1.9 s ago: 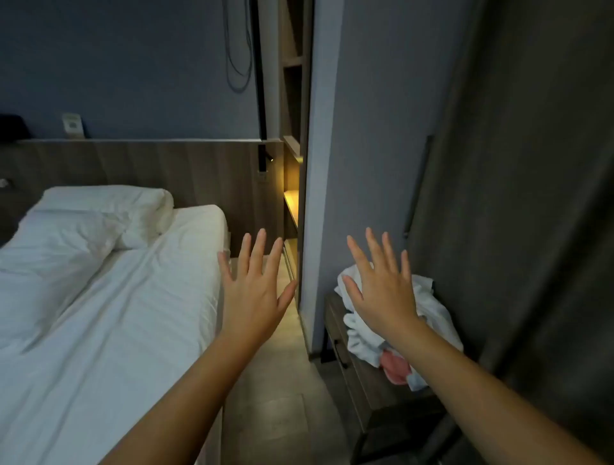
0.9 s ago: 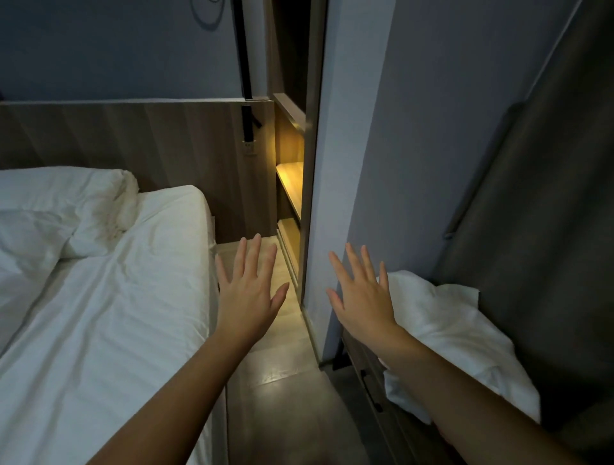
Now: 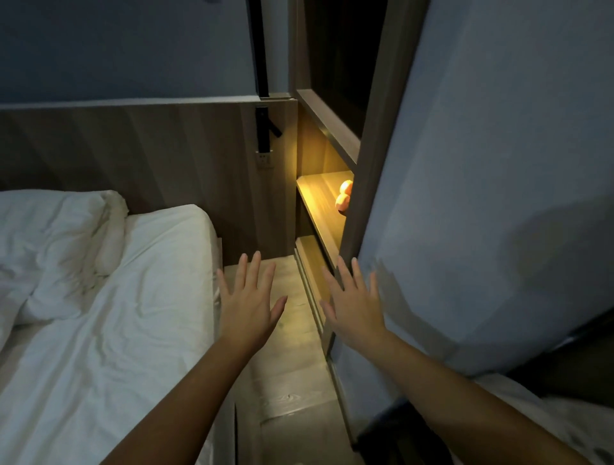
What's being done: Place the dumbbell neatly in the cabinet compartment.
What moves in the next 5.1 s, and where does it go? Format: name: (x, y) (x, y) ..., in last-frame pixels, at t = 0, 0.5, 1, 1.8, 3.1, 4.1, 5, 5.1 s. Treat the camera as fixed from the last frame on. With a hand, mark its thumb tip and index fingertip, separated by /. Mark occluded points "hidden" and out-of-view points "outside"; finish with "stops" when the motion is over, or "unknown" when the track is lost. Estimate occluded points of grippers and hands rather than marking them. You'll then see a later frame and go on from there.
pink dumbbell: (348, 188) (348, 188) (348, 188) (348, 188) (348, 188) (353, 192) (332, 185) (331, 184)
left hand: (288, 292)/(271, 262) (275, 228)/(266, 213) (269, 196)/(271, 181) (295, 179)/(300, 171) (284, 204)/(294, 194) (344, 191)/(352, 185) (325, 198)/(328, 188) (325, 197)/(327, 187)
right hand: (318, 295)/(325, 262) (295, 231)/(302, 208) (288, 204)/(299, 189) (307, 188)/(320, 181) (288, 214)/(302, 207) (336, 202)/(346, 194) (332, 218)/(339, 207) (331, 216)/(337, 204)

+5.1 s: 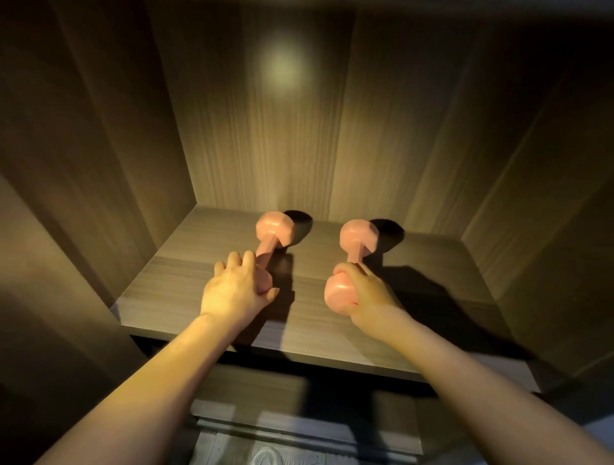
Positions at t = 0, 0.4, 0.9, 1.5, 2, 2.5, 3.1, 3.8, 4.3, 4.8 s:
pink dumbbell: (265, 250) (235, 240) (211, 229) (194, 216) (193, 212) (188, 213) stops
pink dumbbell: (354, 260) (305, 247) (293, 240) (289, 235) (284, 231) (301, 234) (280, 233) (235, 224) (229, 218) (226, 215)
left hand: (278, 287)/(253, 265) (246, 273)/(221, 255) (219, 259)/(196, 242) (202, 233)/(175, 224) (196, 229)/(171, 219) (274, 268)/(273, 238) (266, 268)/(267, 242) (246, 256)/(234, 223) (234, 252)/(227, 224) (225, 251)/(220, 224)
right hand: (348, 310)/(330, 275) (298, 293)/(286, 259) (292, 287)/(269, 255) (288, 279)/(267, 251) (283, 275)/(265, 247) (294, 276)/(293, 242) (278, 270)/(274, 239) (259, 267)/(271, 242) (265, 276)/(274, 253) (266, 277)/(275, 253)

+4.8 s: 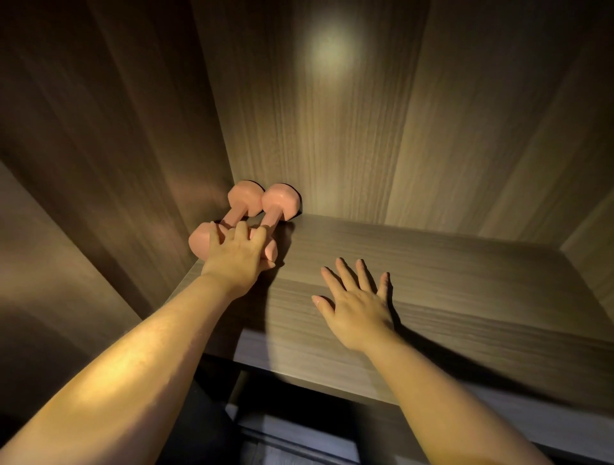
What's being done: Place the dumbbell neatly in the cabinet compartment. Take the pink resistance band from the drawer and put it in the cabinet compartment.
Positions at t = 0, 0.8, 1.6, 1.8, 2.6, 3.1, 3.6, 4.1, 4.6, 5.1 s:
pink dumbbell: (271, 221) (261, 212) (261, 212) (261, 212) hidden hidden hidden hidden hidden hidden
left hand: (269, 260)/(263, 230) (280, 255)/(260, 212) (444, 398)/(368, 302) outside/(443, 337) unknown
right hand: (315, 292)/(324, 263) (317, 291)/(325, 264) (498, 397)/(461, 318) outside/(571, 359) unknown

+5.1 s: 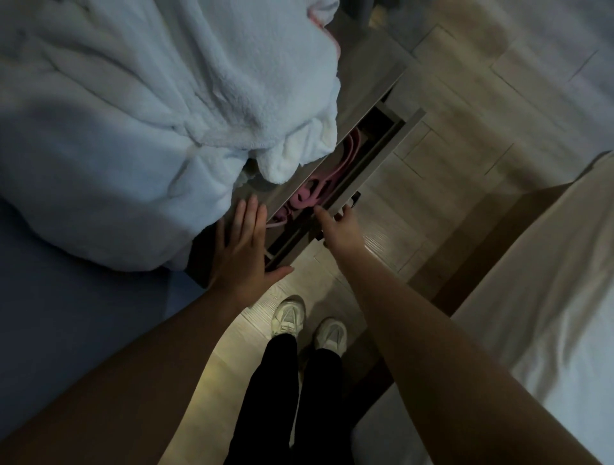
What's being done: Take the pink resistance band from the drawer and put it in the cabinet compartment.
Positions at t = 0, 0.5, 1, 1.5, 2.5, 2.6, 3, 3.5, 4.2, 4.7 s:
wooden drawer with black handle: (331, 203) (345, 219) (360, 239) (369, 245) (356, 240) stops
pink resistance band: (321, 184) (321, 184) (321, 184) (321, 184) (390, 207) (390, 207) (394, 204) (584, 305) hidden hidden
pink resistance band: (324, 178) (324, 178) (324, 178) (324, 178) (393, 201) (393, 200) (400, 202) (580, 239) hidden hidden
left hand: (290, 267)/(258, 205) (285, 260)/(259, 206) (285, 262)/(257, 208) (291, 256)/(258, 205) (343, 235)/(330, 245) (343, 233)/(333, 243) (343, 229)/(342, 232) (397, 222)/(378, 221) unknown
right hand: (317, 209)/(330, 204) (344, 232)/(349, 228) (383, 267)/(385, 265) (399, 282)/(400, 283) (364, 239)/(359, 221) (362, 238)/(359, 220) (365, 231)/(367, 228) (450, 233)/(462, 223) unknown

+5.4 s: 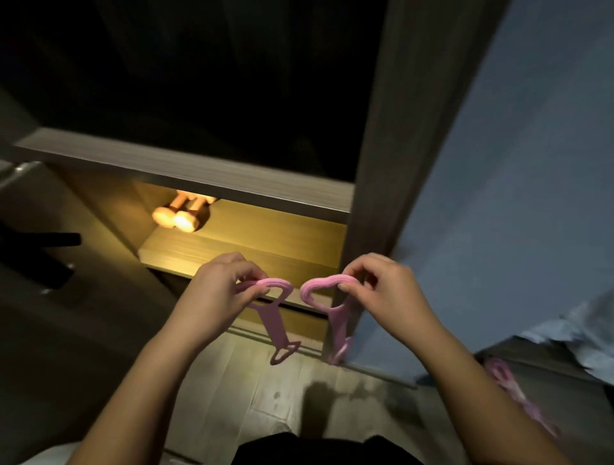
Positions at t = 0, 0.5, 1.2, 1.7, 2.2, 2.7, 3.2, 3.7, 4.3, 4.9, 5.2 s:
pink resistance band: (273, 324) (170, 294) (149, 342) (131, 383) (128, 396) (144, 389) (140, 380) (129, 362) (167, 314) (189, 317) (191, 322)
pink resistance band: (338, 321) (223, 283) (185, 346) (129, 413) (144, 388) (151, 385) (150, 374) (141, 354) (176, 307) (195, 312) (196, 318)
left hand: (269, 289)/(269, 281) (165, 258)/(158, 257) (164, 314)/(161, 312) (146, 341)/(147, 335) (146, 337)/(150, 345) (154, 340)/(164, 333) (153, 323)/(155, 322) (151, 307)/(148, 311) (194, 316)/(195, 303) (173, 329)/(175, 323) (163, 335)/(160, 325)
right hand: (337, 284)/(341, 282) (237, 248)/(242, 250) (205, 322)/(207, 322) (142, 369)/(142, 366) (163, 350)/(164, 347) (172, 345)/(180, 331) (160, 334)/(168, 320) (155, 315)/(165, 310) (175, 268)/(183, 268) (240, 287)/(244, 289) (262, 303)/(260, 307)

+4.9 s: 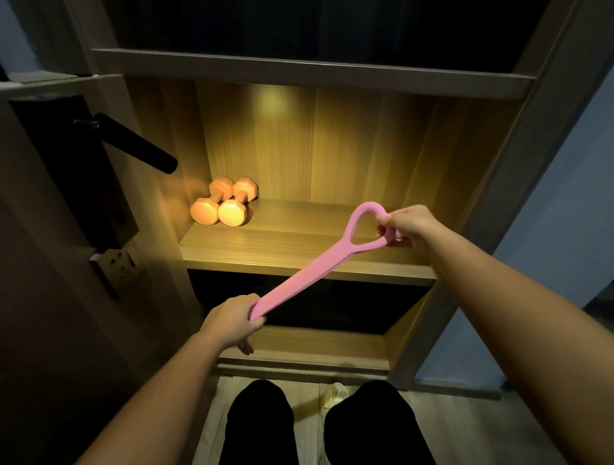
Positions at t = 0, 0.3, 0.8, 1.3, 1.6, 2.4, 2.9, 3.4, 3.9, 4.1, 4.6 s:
pink resistance band: (304, 281) (301, 294) (312, 312) (316, 310) (317, 312) (299, 331) (298, 329) (307, 335) (292, 320) (294, 312) (291, 267)
pink resistance band: (306, 277) (303, 290) (313, 309) (316, 306) (317, 309) (305, 326) (304, 325) (310, 333) (295, 318) (297, 310) (295, 265)
left hand: (264, 319)/(264, 311) (248, 332)/(242, 318) (222, 336)/(226, 334) (227, 314)/(227, 318) (232, 321)/(235, 317) (296, 310)/(301, 307) (298, 313)/(300, 312) (293, 316)/(284, 304) (288, 283)/(293, 281) (289, 269)/(294, 270) (287, 238)/(284, 240)
right hand: (376, 222)/(377, 229) (393, 250)/(392, 255) (399, 277)/(401, 283) (406, 288)/(407, 295) (404, 293)/(404, 297) (315, 316)/(310, 311) (308, 314)/(302, 318) (318, 325)/(312, 312) (317, 301)/(317, 278) (314, 290)/(314, 281) (303, 245)/(301, 245)

